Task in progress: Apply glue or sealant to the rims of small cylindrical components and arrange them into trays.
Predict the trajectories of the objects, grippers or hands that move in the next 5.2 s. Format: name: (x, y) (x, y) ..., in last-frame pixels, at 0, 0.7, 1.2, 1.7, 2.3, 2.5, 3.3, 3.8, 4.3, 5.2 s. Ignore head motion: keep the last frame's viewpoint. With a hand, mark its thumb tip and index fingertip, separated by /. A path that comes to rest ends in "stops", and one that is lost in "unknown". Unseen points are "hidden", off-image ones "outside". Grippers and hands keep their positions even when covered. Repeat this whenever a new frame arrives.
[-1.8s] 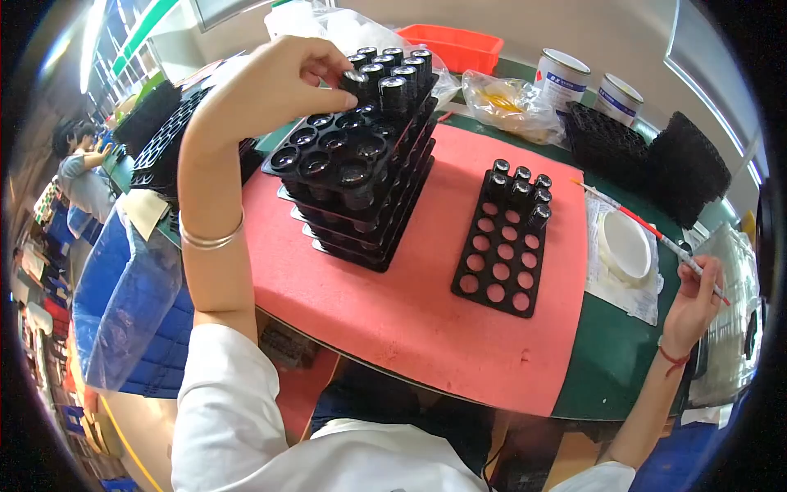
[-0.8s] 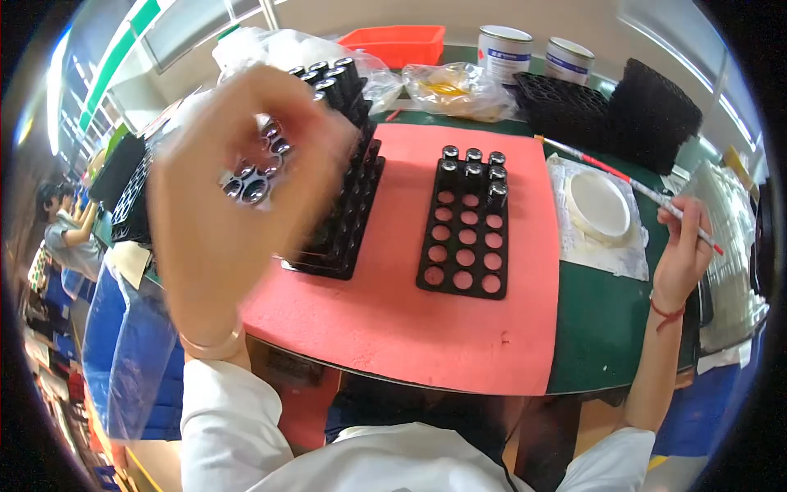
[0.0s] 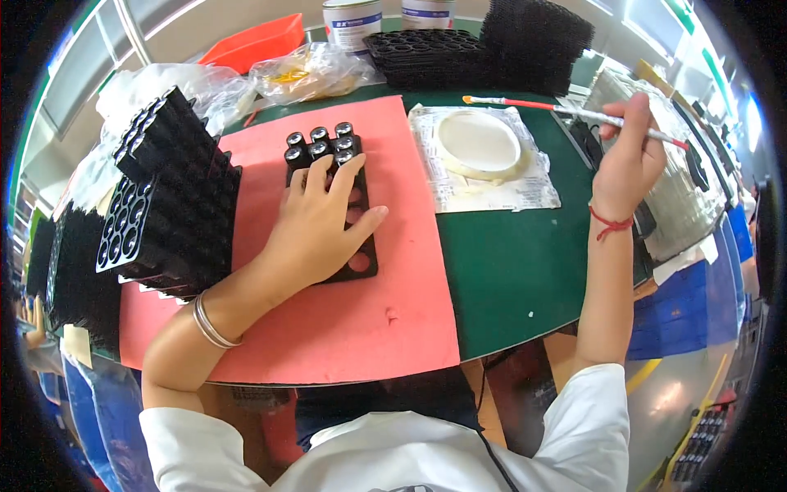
red and white paintbrush: (578, 112) (593, 129) (589, 134) (588, 140) (550, 126) (515, 123) (478, 173) (480, 170) (525, 95) (532, 97)
black cylindrical component with shiny top: (346, 164) (330, 257) (323, 243) (332, 246) (326, 235) (324, 215) (315, 211) (317, 212) (259, 370) (118, 169)
left hand: (374, 212)/(357, 162) (333, 279)/(321, 224) (331, 276)/(326, 233) (338, 275)/(333, 233) (328, 261)/(326, 224) (325, 234)/(332, 213) (317, 226)/(330, 214) (312, 226)/(333, 210) (235, 334)/(229, 319) (128, 177)/(120, 181)
right hand: (637, 97)/(610, 104) (654, 103)/(625, 116) (635, 96)/(611, 121) (649, 98)/(614, 127) (638, 102)/(613, 121) (638, 112)/(614, 130) (595, 147)/(570, 151) (587, 147)/(569, 153) (606, 105)/(589, 105) (610, 113)/(593, 106)

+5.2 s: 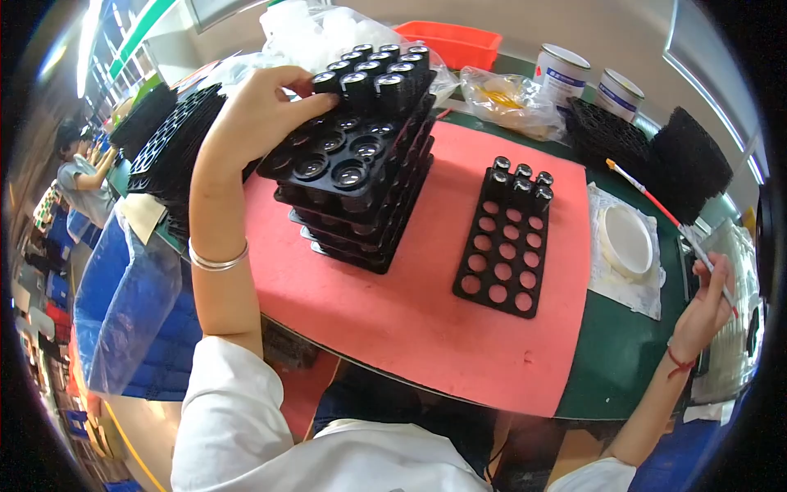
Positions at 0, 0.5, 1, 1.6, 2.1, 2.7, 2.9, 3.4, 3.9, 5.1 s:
red and white paintbrush: (681, 228) (688, 236) (708, 243) (708, 286) (709, 276) (701, 266) (700, 266) (699, 260) (705, 271) (641, 251)
black cylindrical component with shiny top: (497, 183) (497, 183) (485, 175) (544, 220) (544, 230) (549, 236) (551, 236) (545, 229) (536, 244) (532, 214)
left hand: (333, 101)/(313, 100) (504, 269)/(534, 227) (484, 211)/(494, 187) (529, 248)/(542, 244) (527, 253)/(544, 258) (534, 263)/(545, 263) (540, 263)/(545, 260) (539, 253)/(541, 254) (535, 264)/(530, 234) (533, 228)/(531, 218)
right hand: (723, 267)/(715, 256) (717, 253)/(708, 245) (742, 255)/(728, 250) (747, 273)/(723, 282) (751, 276)/(727, 278) (723, 254)/(707, 261) (723, 251)/(706, 260) (748, 262)/(723, 269) (735, 257)/(714, 266) (719, 280)/(701, 274)

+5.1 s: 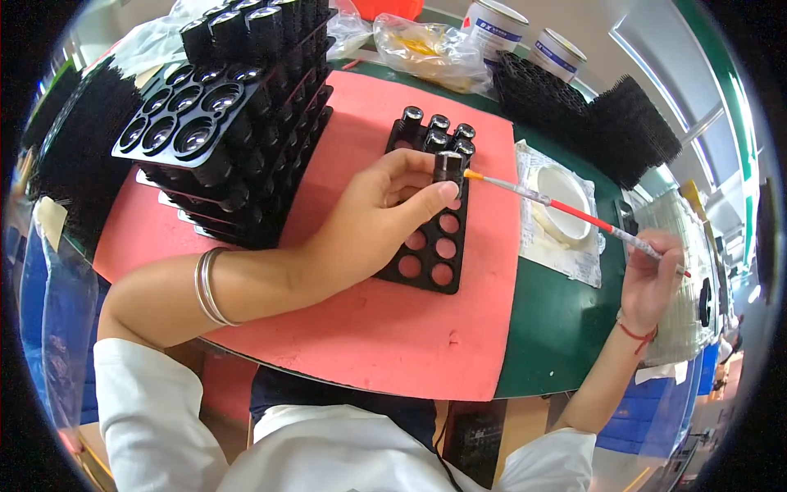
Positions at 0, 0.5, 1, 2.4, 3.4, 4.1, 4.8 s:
red and white paintbrush: (583, 216) (584, 216) (593, 211) (604, 210) (633, 216) (656, 246) (621, 214)
black cylindrical component with shiny top: (449, 171) (455, 177) (454, 175) (245, 50) stops
black cylindrical component with shiny top: (435, 141) (435, 141) (435, 141) (435, 141) (435, 141) (471, 223) (465, 200)
left hand: (449, 188)/(447, 175) (451, 194)/(452, 182) (449, 195)/(457, 183) (225, 74)/(207, 46) (449, 208)/(440, 151) (457, 244)/(463, 214) (469, 221)/(462, 195)
right hand: (678, 256)/(655, 246) (672, 253)/(651, 245) (673, 245)/(651, 242) (667, 234)/(654, 233) (677, 229)/(662, 221) (682, 229)/(667, 232) (699, 241)/(675, 246)

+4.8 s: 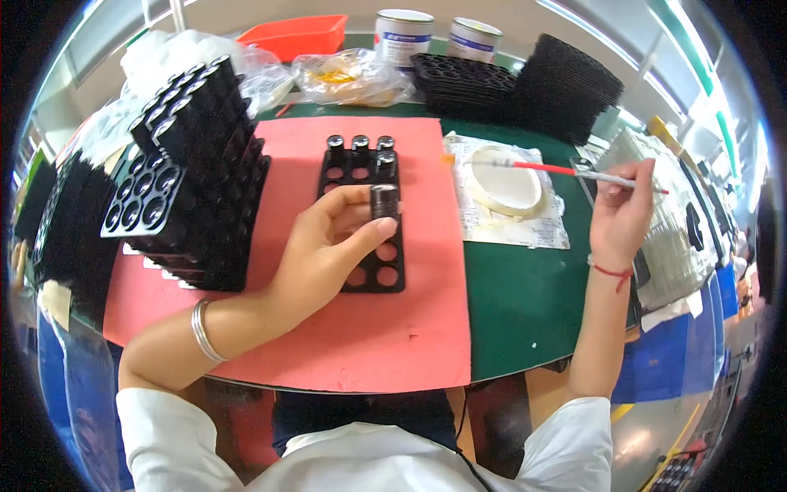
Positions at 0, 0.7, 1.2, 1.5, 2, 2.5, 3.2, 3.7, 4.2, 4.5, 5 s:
red and white paintbrush: (559, 170) (521, 186) (530, 179) (537, 166) (518, 182) (518, 178) (554, 157) stops
black cylindrical component with shiny top: (385, 204) (380, 195) (380, 196) (378, 191) (380, 191) (375, 192) (336, 181) (153, 139) stops
left hand: (389, 222)/(385, 201) (385, 214)/(379, 196) (381, 212)/(387, 191) (375, 207)/(380, 193) (379, 207)/(381, 195) (376, 205)/(384, 188) (292, 221)/(282, 145) (152, 157)/(137, 148) (156, 156)/(141, 150) (157, 156)/(142, 150) (156, 158)/(140, 157)
right hand: (652, 166)/(627, 181) (627, 176)/(601, 184) (617, 176)/(596, 183) (633, 180)/(617, 174) (611, 191)/(607, 178) (606, 182)/(600, 170) (625, 174)/(617, 167) (618, 169)/(606, 164) stops

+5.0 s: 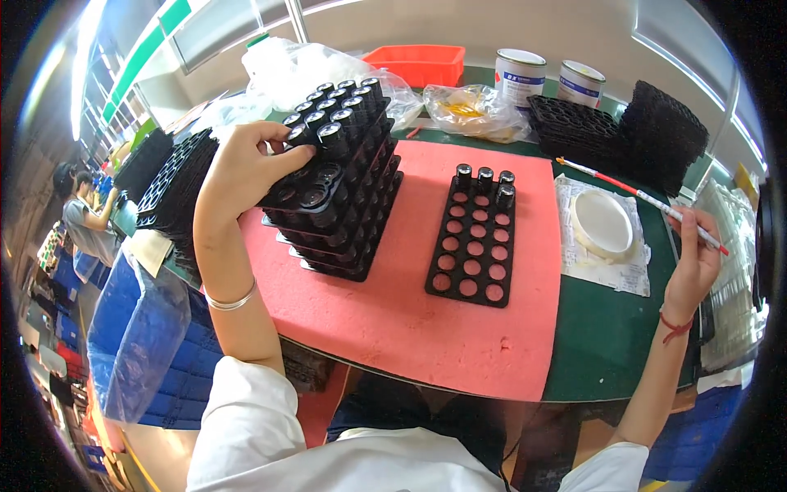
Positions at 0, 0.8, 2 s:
left hand: (308, 153)/(288, 149) (306, 155)/(287, 143) (297, 144)/(275, 134)

